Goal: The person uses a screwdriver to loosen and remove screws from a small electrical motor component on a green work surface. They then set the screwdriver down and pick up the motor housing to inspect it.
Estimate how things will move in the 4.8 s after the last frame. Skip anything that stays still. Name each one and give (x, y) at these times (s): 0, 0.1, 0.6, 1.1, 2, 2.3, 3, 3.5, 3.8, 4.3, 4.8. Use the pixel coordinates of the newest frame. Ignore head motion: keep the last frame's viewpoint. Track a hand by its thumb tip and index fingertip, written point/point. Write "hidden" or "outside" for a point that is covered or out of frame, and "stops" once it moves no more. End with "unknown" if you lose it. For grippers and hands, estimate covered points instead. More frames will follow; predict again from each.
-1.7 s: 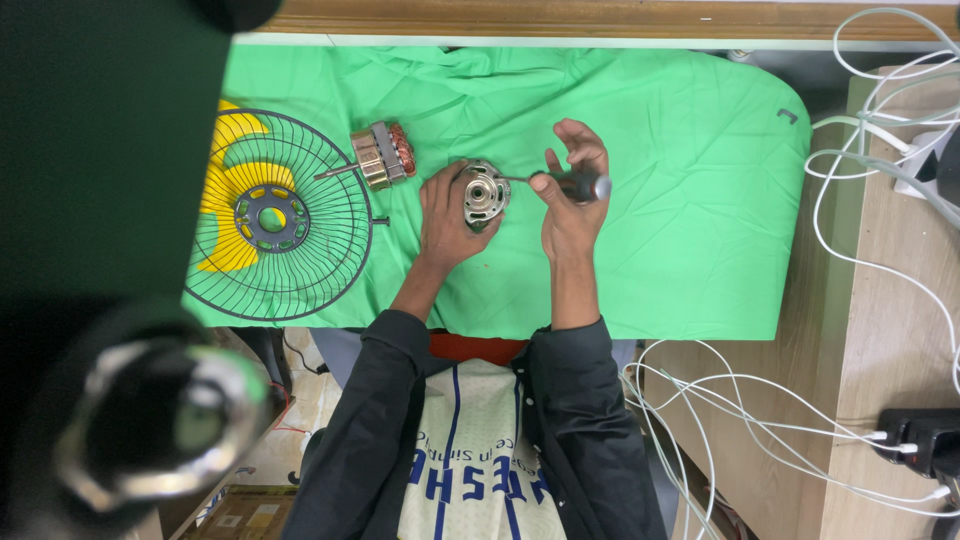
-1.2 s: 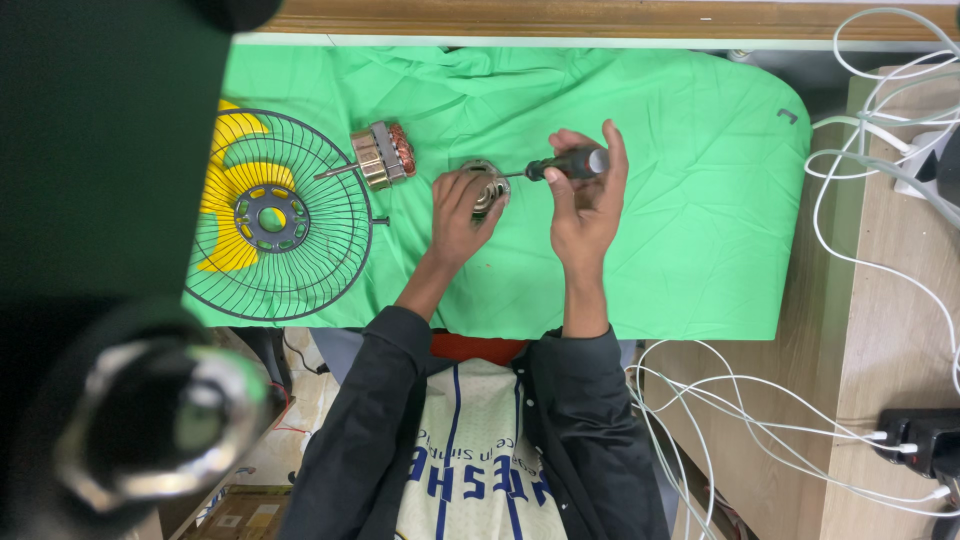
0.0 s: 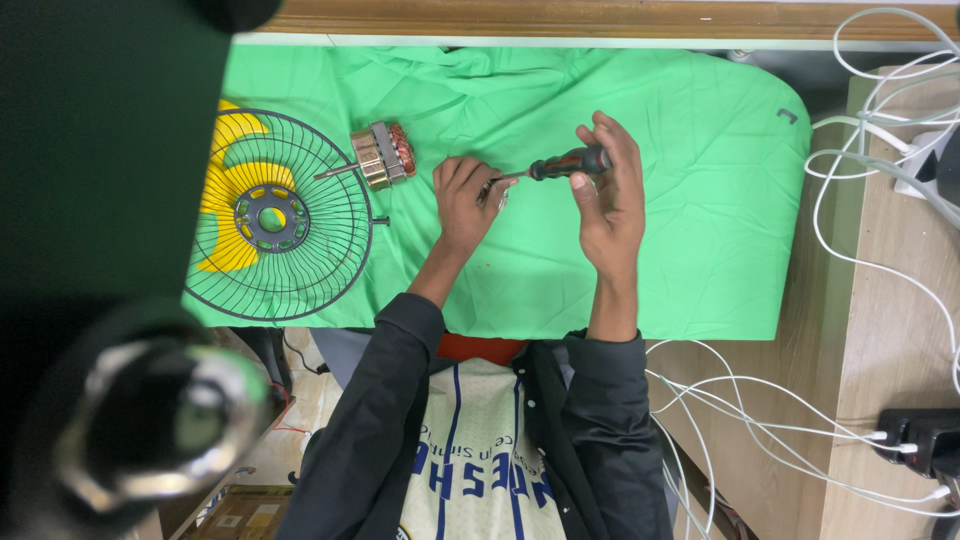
black and red screwdriver: (550, 168) (552, 172) (546, 168) (543, 171) (527, 179) (520, 182) (518, 187) (520, 185) (518, 190) (530, 194) (527, 197)
round silver motor end cap: (485, 192) (485, 192) (485, 194) (483, 194) (479, 200) (479, 202) (480, 204) (479, 207) (476, 213) stops
left hand: (513, 180)/(498, 179) (513, 180)/(499, 176) (502, 181)/(499, 171) (504, 178)/(494, 175) (493, 191)/(491, 182) (486, 195)/(484, 183) (499, 219)/(492, 186) (495, 218)/(488, 189) (491, 225)/(485, 195) (491, 203)/(484, 195) (485, 202)/(481, 196)
right hand: (575, 178)/(596, 136) (579, 177)/(604, 131) (560, 172)/(585, 138) (569, 184)/(574, 138) (538, 185)/(555, 149) (530, 190)/(546, 156) (524, 196)/(539, 162) (541, 196)/(543, 152) (527, 199)/(551, 153) (560, 204)/(569, 163) (546, 204)/(560, 164)

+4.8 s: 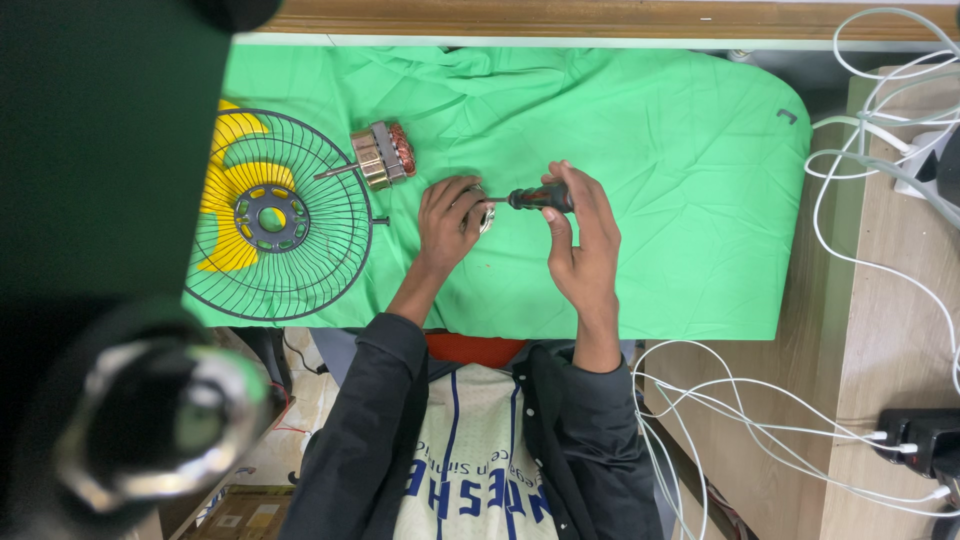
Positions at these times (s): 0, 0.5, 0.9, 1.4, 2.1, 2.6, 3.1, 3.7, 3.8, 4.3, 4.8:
left hand: (485, 202)/(480, 196) (495, 228)/(476, 194) (490, 210)/(474, 189) (486, 199)/(475, 189) (482, 196)/(477, 191) stops
right hand: (545, 206)/(559, 165) (542, 203)/(567, 164) (542, 204)/(563, 172) (525, 207)/(544, 173) (540, 202)/(561, 159) (549, 208)/(564, 164) (542, 209)/(553, 174) (549, 211)/(564, 183) (563, 208)/(565, 182) (548, 213)/(554, 182) (545, 194)/(554, 164)

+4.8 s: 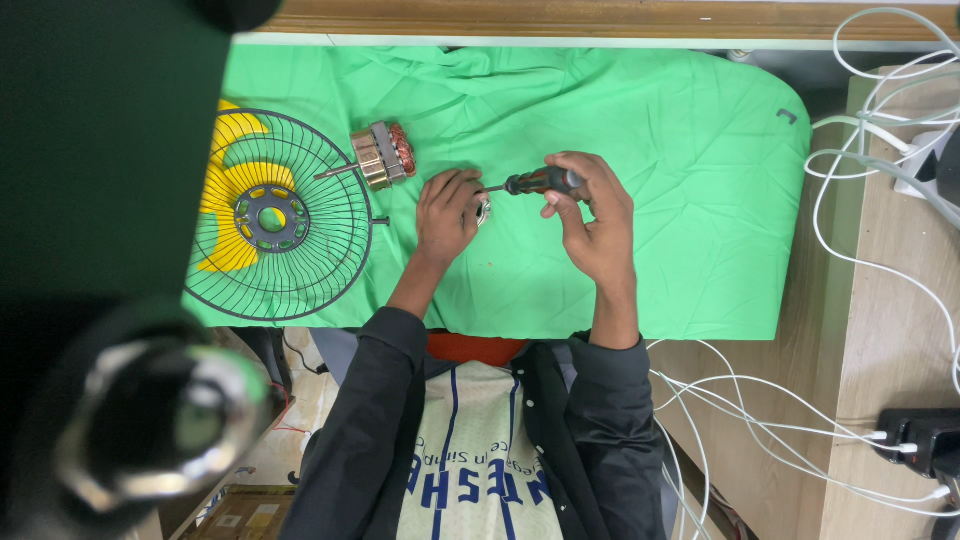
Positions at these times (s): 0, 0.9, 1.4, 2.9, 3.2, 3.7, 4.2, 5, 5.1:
right hand: (546, 193)/(556, 162) (531, 212)/(551, 167) (539, 214)/(564, 173) (555, 216)/(590, 167) (560, 190)/(581, 159) (545, 194)/(569, 162) (554, 177)/(585, 149) (549, 203)/(566, 163) (544, 187)/(573, 159)

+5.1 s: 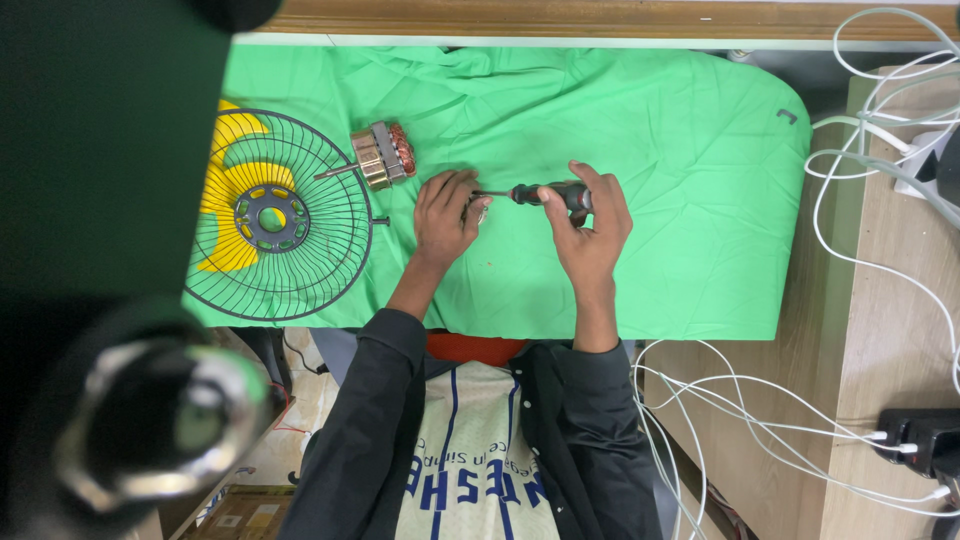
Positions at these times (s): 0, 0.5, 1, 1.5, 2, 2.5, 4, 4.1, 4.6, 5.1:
right hand: (543, 188)/(572, 159) (545, 191)/(573, 168) (541, 194)/(572, 175) (544, 194)/(581, 160) (537, 201)/(571, 157) (553, 186)/(586, 147) (543, 199)/(581, 148) (550, 214)/(577, 153) (538, 211)/(580, 153) (547, 199)/(584, 160)

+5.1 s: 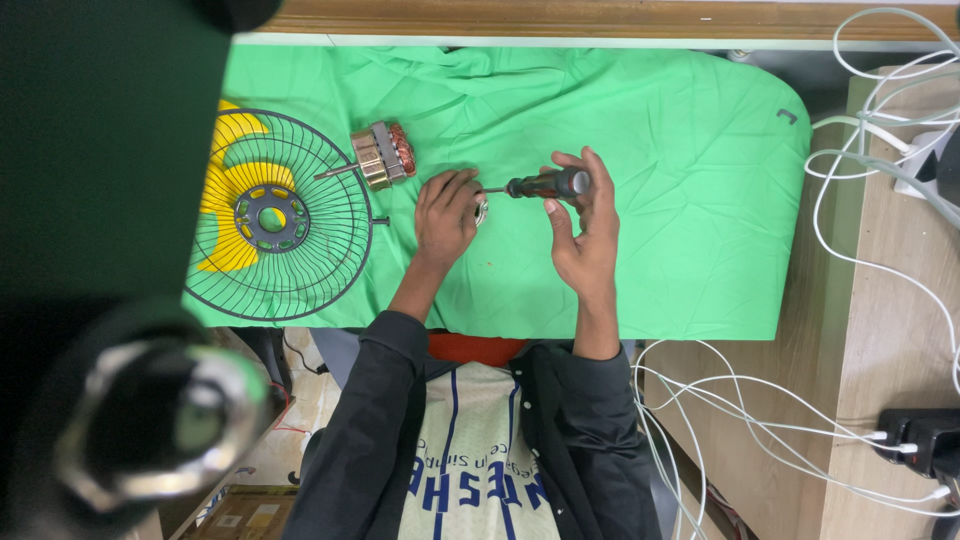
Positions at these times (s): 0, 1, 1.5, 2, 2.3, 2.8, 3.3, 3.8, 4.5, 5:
black and red screwdriver: (528, 187) (521, 195) (555, 205) (609, 151) (670, 127) (663, 123) (540, 211) (522, 192) stops
right hand: (548, 199)/(584, 160) (524, 214)/(559, 159) (565, 215)/(585, 197) (596, 198)/(616, 174) (629, 174)/(678, 155) (631, 164)/(673, 145) (543, 204)/(562, 193) (524, 199)/(548, 170) (527, 189)/(564, 140) (534, 185)/(566, 150)

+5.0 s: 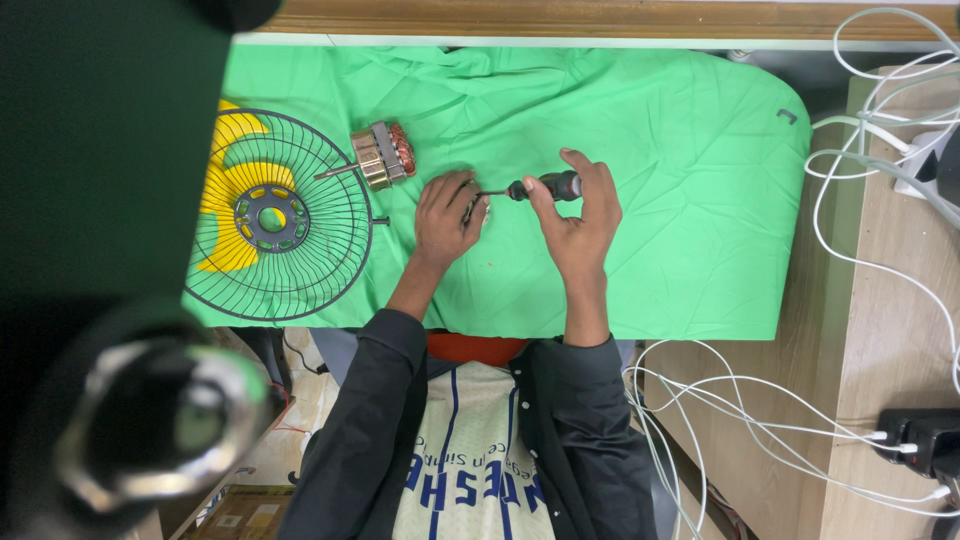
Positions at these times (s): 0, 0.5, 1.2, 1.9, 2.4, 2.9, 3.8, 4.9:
black and red screwdriver: (523, 189) (526, 191) (529, 191) (534, 189) (545, 166) stops
round silver motor end cap: (466, 207) (466, 207) (466, 207) (468, 207) (464, 208) (459, 207) (459, 205) (376, 209)
fan motor with copper windings and shaft: (382, 154) (382, 154) (382, 154) (382, 154) (382, 154) (382, 154) (390, 155) (349, 150)
left hand: (485, 199)/(476, 191) (485, 199)/(476, 191) (484, 200)/(475, 191) (486, 204)/(476, 190) (479, 208)/(472, 189) (424, 197)/(415, 185) (419, 176)/(366, 134) (358, 171)/(297, 128)
right hand: (534, 185)/(566, 150) (528, 185)/(576, 147) (544, 204)/(577, 150) (538, 194)/(579, 156) (555, 197)/(571, 195) (469, 221)/(495, 195) (437, 240)/(462, 183) (354, 224)/(361, 170)

